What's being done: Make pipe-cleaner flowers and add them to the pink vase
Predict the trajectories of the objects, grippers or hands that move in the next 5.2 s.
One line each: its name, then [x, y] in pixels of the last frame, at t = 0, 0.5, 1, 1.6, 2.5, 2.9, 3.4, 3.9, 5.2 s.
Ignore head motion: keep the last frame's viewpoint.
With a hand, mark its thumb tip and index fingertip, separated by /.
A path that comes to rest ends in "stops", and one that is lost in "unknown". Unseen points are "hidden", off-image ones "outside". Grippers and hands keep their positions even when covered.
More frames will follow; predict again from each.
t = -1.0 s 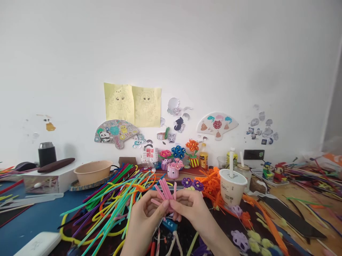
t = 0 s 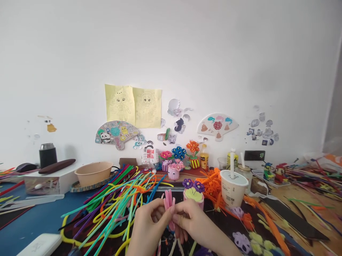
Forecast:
bundle of short pink pipe cleaners: [170, 208] [162, 204] [162, 208] [164, 207] [168, 200] [167, 201] [165, 200] [160, 199] [166, 200]
left hand: [176, 207]/[173, 219] [167, 200]/[164, 204] [166, 198]/[163, 205] [169, 200]/[165, 209] [170, 200]/[167, 209] [169, 203]/[169, 204] [167, 200]/[164, 201] [160, 196]/[160, 206] [168, 200]/[168, 211]
right hand: [165, 214]/[172, 230] [165, 202]/[161, 213] [168, 202]/[168, 220] [167, 200]/[166, 212] [172, 196]/[168, 202] [169, 198]/[165, 205] [167, 202]/[163, 207] [167, 205]/[161, 208] [167, 197]/[165, 213]

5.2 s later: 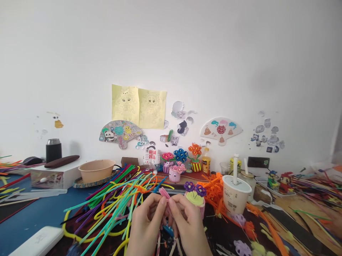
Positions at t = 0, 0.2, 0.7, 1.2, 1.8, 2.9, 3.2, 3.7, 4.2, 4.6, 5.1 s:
left hand: [170, 201]/[169, 212] [170, 200]/[170, 211] [170, 203]/[168, 202] [173, 205]/[173, 202] [172, 205]/[167, 205] [167, 203]/[162, 194] [168, 203]/[168, 198] [164, 204]/[167, 203] [166, 206]/[169, 204] [169, 207]/[168, 207] [168, 204]/[166, 208]
right hand: [169, 198]/[167, 214] [172, 200]/[168, 213] [174, 196]/[170, 209] [172, 200]/[169, 213] [174, 200]/[171, 219] [171, 200]/[171, 217] [168, 204]/[171, 221] [166, 204]/[166, 215] [170, 201]/[165, 216] [170, 200]/[169, 219] [171, 203]/[165, 211]

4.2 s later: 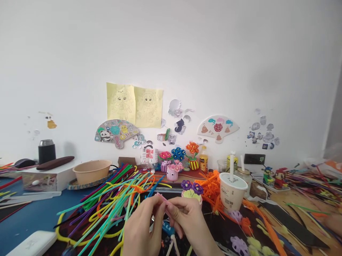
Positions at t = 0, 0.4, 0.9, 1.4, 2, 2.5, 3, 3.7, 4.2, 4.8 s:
left hand: [162, 207]/[165, 204] [165, 207]/[164, 207] [164, 204]/[162, 208] [166, 208]/[163, 206] [165, 206]/[164, 204] [161, 201]/[160, 201] [164, 206]/[162, 210] [165, 203]/[164, 211] stops
right hand: [166, 201]/[161, 216] [166, 200]/[165, 220] [167, 203]/[161, 211] [167, 200]/[160, 206] [167, 200]/[159, 206] [167, 198]/[162, 214] [168, 210]/[164, 228] [164, 208]/[165, 234] [164, 211]/[165, 228] [166, 204]/[170, 227]

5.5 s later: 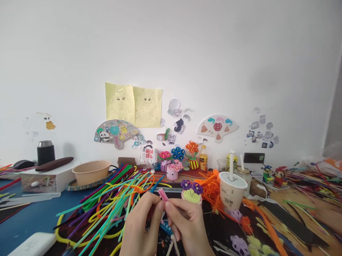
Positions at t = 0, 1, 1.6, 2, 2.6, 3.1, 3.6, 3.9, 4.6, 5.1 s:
bundle of short pink pipe cleaners: [165, 198] [165, 197] [163, 198] [164, 199] [165, 198] [168, 201] [169, 208] [167, 205] [165, 198] [162, 199]
left hand: [162, 206]/[162, 217] [165, 209]/[164, 212] [162, 211]/[164, 211] [164, 206]/[163, 208] [167, 205]/[166, 212] [170, 208]/[167, 214] [170, 216]/[171, 219] [167, 210]/[167, 215] [167, 210]/[166, 214] [167, 210]/[166, 220]
right hand: [166, 203]/[163, 221] [168, 201]/[165, 221] [167, 201]/[169, 225] [166, 202]/[167, 226] [169, 204]/[164, 221] [173, 208]/[169, 226] [173, 213]/[173, 231] [172, 202]/[170, 224] [171, 205]/[167, 212] [169, 210]/[166, 214]

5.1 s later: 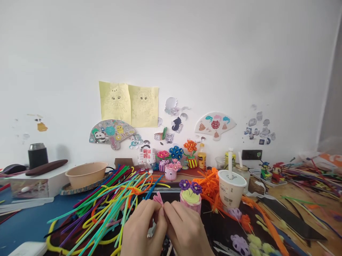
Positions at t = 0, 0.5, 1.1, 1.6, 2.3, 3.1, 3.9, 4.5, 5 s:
bundle of short pink pipe cleaners: [160, 201] [159, 202] [160, 200] [159, 204] [163, 204] [165, 205] [166, 200] stops
left hand: [165, 212]/[163, 223] [166, 206]/[161, 220] [165, 205]/[161, 219] [164, 207]/[159, 222] [166, 209]/[165, 223] [167, 211]/[166, 224] [161, 213]/[165, 212] [159, 217]/[164, 206] [161, 210]/[163, 206]
right hand: [166, 214]/[163, 217] [167, 210]/[162, 205] [165, 207]/[161, 221] [162, 204]/[165, 225] [165, 204]/[168, 224] [170, 212]/[172, 228] [164, 202]/[163, 210] [166, 201]/[166, 208] [169, 201]/[165, 204]

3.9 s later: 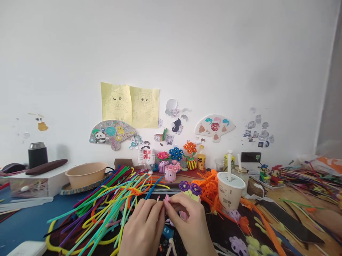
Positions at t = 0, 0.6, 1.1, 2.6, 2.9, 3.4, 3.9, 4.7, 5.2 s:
bundle of short pink pipe cleaners: [166, 201] [168, 201] [167, 202] [161, 203] [161, 203] [160, 205] [159, 205] [160, 204] [163, 207]
left hand: [161, 213]/[165, 213] [159, 218]/[164, 207] [161, 210]/[163, 207] [161, 209]/[161, 209] [162, 209]/[163, 210] [162, 212]/[163, 211] [164, 209]/[164, 216] [164, 210]/[164, 209] [161, 206]/[161, 203]
right hand: [164, 202]/[163, 210] [167, 201]/[166, 209] [169, 202]/[165, 205] [162, 206]/[159, 214] [163, 206]/[160, 218] [162, 208]/[165, 227] [162, 207]/[166, 225] [161, 207]/[162, 225] [163, 207]/[167, 224]

